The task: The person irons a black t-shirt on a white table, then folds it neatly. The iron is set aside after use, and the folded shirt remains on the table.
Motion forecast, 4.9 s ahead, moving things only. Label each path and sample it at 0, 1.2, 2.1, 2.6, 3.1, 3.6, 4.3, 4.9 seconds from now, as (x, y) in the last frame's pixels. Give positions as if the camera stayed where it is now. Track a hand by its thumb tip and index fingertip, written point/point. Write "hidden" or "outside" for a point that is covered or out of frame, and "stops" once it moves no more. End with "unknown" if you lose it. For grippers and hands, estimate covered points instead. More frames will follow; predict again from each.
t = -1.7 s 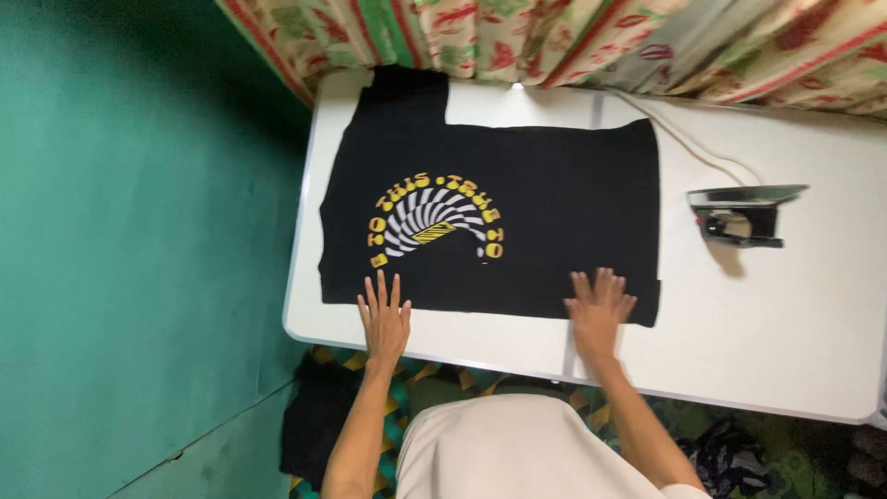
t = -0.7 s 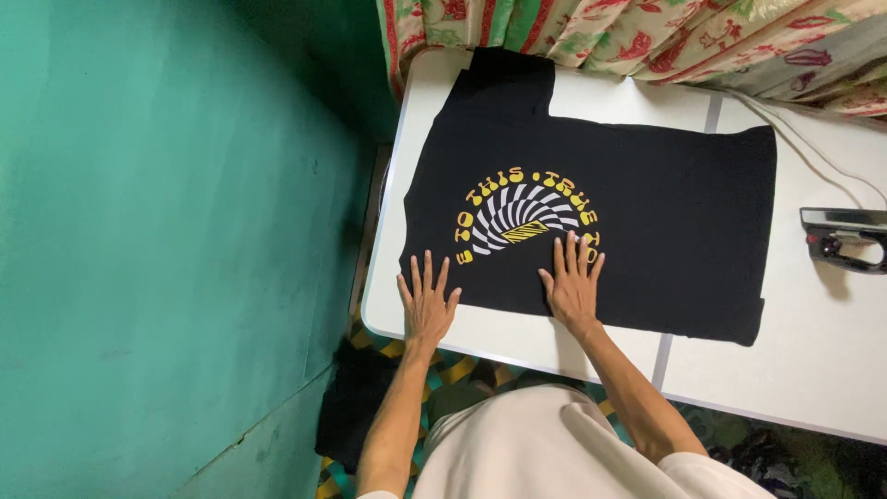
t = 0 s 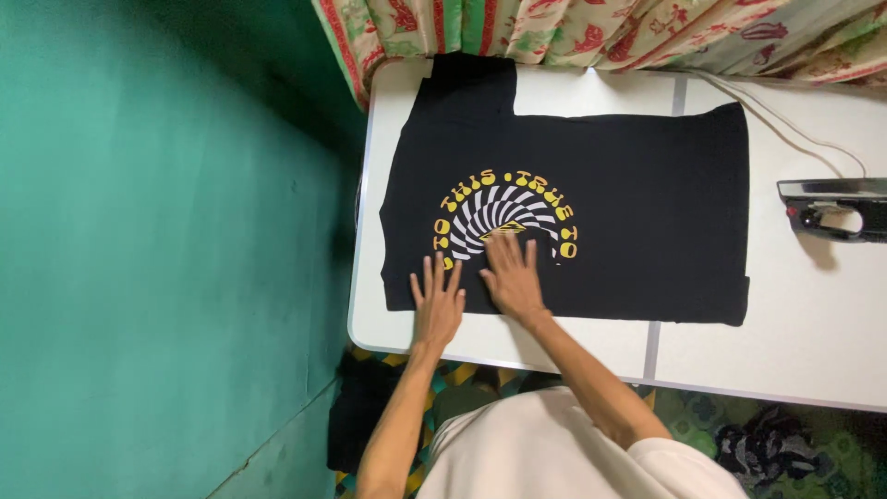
left hand: (462, 292)/(458, 261) (499, 284)/(497, 251) (420, 306)/(406, 277) (418, 305)/(407, 279) (450, 295)/(444, 267) (457, 298)/(448, 269) (458, 283)/(437, 256) (625, 311)/(620, 278)
right hand: (479, 272)/(486, 238) (503, 269)/(517, 234) (504, 268)/(517, 235) (432, 311)/(421, 286) (471, 284)/(472, 254) (619, 261)/(635, 237) (710, 293)/(734, 270) (699, 305)/(722, 275)

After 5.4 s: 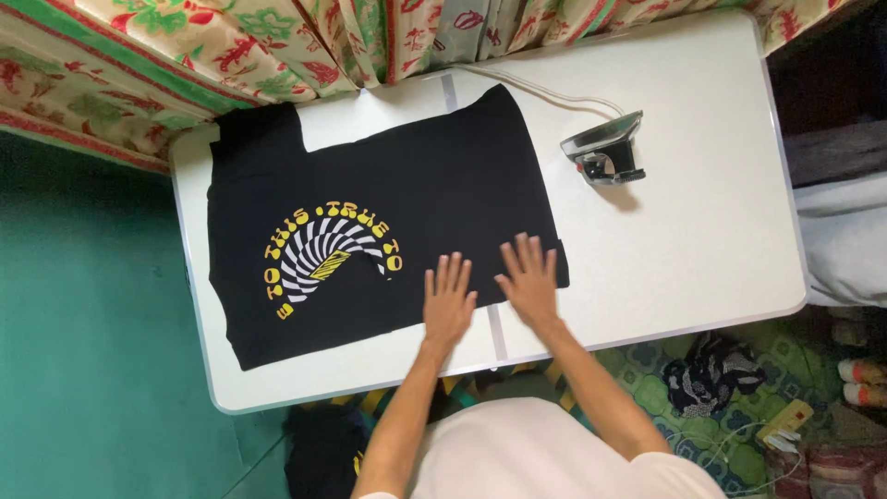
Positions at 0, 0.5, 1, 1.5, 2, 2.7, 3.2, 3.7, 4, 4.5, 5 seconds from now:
left hand: (475, 294)/(469, 261) (466, 296)/(453, 264) (460, 300)/(452, 269) (432, 307)/(423, 277) (287, 344)/(261, 328) (254, 355)/(240, 334) (263, 348)/(247, 323) (265, 348)/(257, 321) stops
right hand: (497, 276)/(504, 244) (471, 287)/(472, 256) (459, 294)/(455, 267) (445, 298)/(443, 270) (392, 312)/(395, 280) (416, 285)/(433, 255) (309, 317)/(306, 285) (272, 345)/(261, 317) (329, 285)/(337, 251) (331, 295)/(336, 262) (280, 348)/(268, 322)

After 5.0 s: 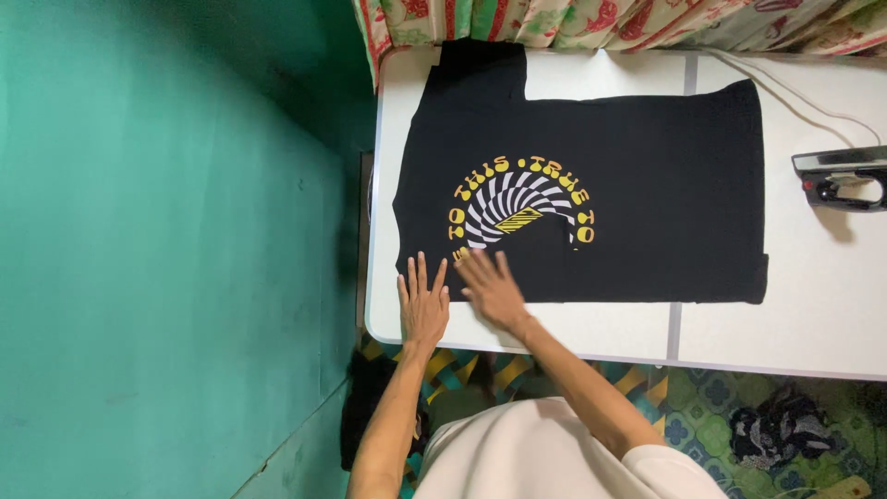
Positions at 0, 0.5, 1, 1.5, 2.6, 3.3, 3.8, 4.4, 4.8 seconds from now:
left hand: (444, 288)/(445, 259) (475, 284)/(471, 252) (478, 285)/(473, 253) (438, 275)/(433, 246) (474, 274)/(460, 246) (495, 263)/(475, 238) (683, 296)/(685, 263) (651, 280)/(651, 248) (504, 270)/(485, 245)
right hand: (461, 290)/(455, 262) (481, 271)/(479, 242) (503, 260)/(515, 226) (480, 266)/(483, 234) (602, 255)/(617, 227) (712, 261)/(731, 233) (713, 277)/(727, 246) (692, 276)/(700, 245) (719, 261)/(736, 235)

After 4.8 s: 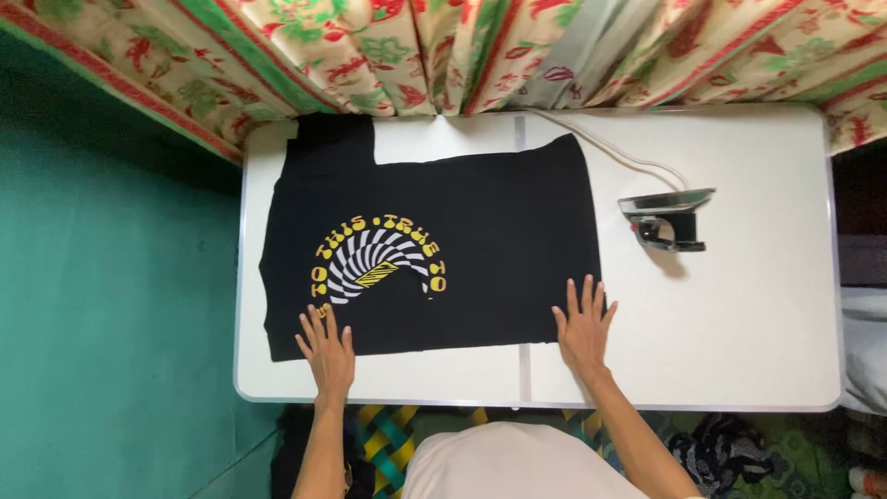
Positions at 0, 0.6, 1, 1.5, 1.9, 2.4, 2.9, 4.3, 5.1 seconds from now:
left hand: (348, 328)/(329, 306) (331, 305)/(314, 283) (309, 275)/(294, 249) (373, 264)/(377, 241) (322, 251)/(310, 226) (323, 237)/(306, 215) (384, 229)/(385, 195) (304, 193)/(285, 175) (301, 192)/(281, 174)
right hand: (554, 307)/(569, 280) (501, 303)/(518, 276) (511, 262)/(526, 237) (436, 265)/(435, 237) (514, 256)/(530, 230) (540, 245)/(553, 224) (491, 217)/(496, 192) (579, 156)/(580, 157) (578, 146)/(582, 157)

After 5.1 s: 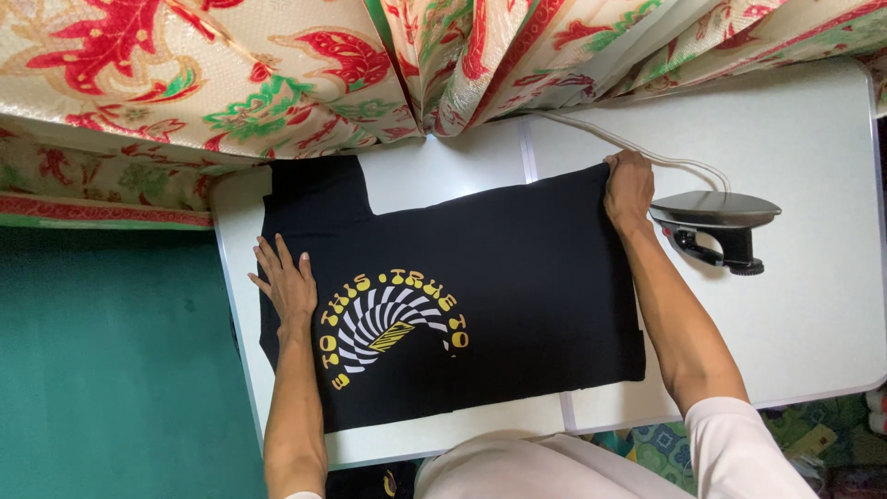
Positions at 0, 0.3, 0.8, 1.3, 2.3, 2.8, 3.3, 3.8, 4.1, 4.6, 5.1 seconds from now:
black printed t-shirt: (449, 297) (450, 298) (451, 295) (453, 314) (465, 314) (459, 320) (451, 324) (459, 318) (447, 326) stops
left hand: (302, 253)/(276, 236) (302, 232)/(283, 213) (302, 218)/(296, 217) (324, 296)/(319, 296) (311, 297)/(279, 284) (320, 312)/(314, 308) (297, 358)/(295, 351) (262, 308)/(260, 294) (262, 304)/(252, 291) (268, 298)/(264, 295) (265, 294)/(262, 291)
right hand: (608, 156)/(612, 166) (587, 164)/(585, 159) (591, 158)/(587, 161) (605, 226)/(605, 228) (357, 271)/(365, 238) (386, 337)/(375, 317) (378, 359)/(369, 348) (353, 357)/(344, 313) (347, 380)/(334, 376) (363, 381)/(356, 376) (354, 386)/(348, 383)

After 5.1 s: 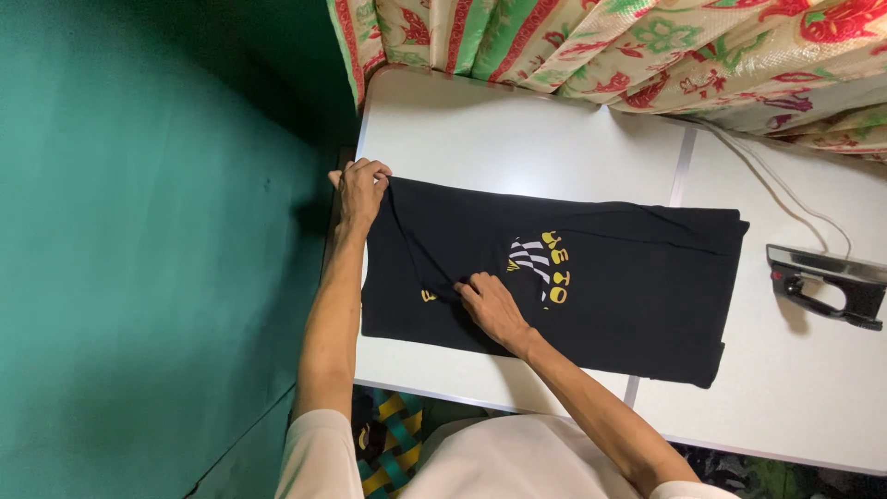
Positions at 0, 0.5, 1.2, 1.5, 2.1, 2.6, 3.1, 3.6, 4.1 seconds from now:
left hand: (385, 181)/(389, 176) (385, 184)/(389, 182) (382, 188)/(385, 177) (381, 191)/(384, 176) (378, 186)/(381, 183) (383, 190)/(386, 185) (379, 184)/(381, 183) (395, 200)/(396, 191) (525, 246)/(525, 234)
right hand: (462, 292)/(458, 287) (447, 300)/(443, 293) (444, 309)/(450, 308) (456, 310)/(456, 305) (451, 314)/(453, 311) (453, 314)/(454, 314) (454, 316)/(451, 314) (480, 308)/(478, 301) (685, 273)/(694, 269)

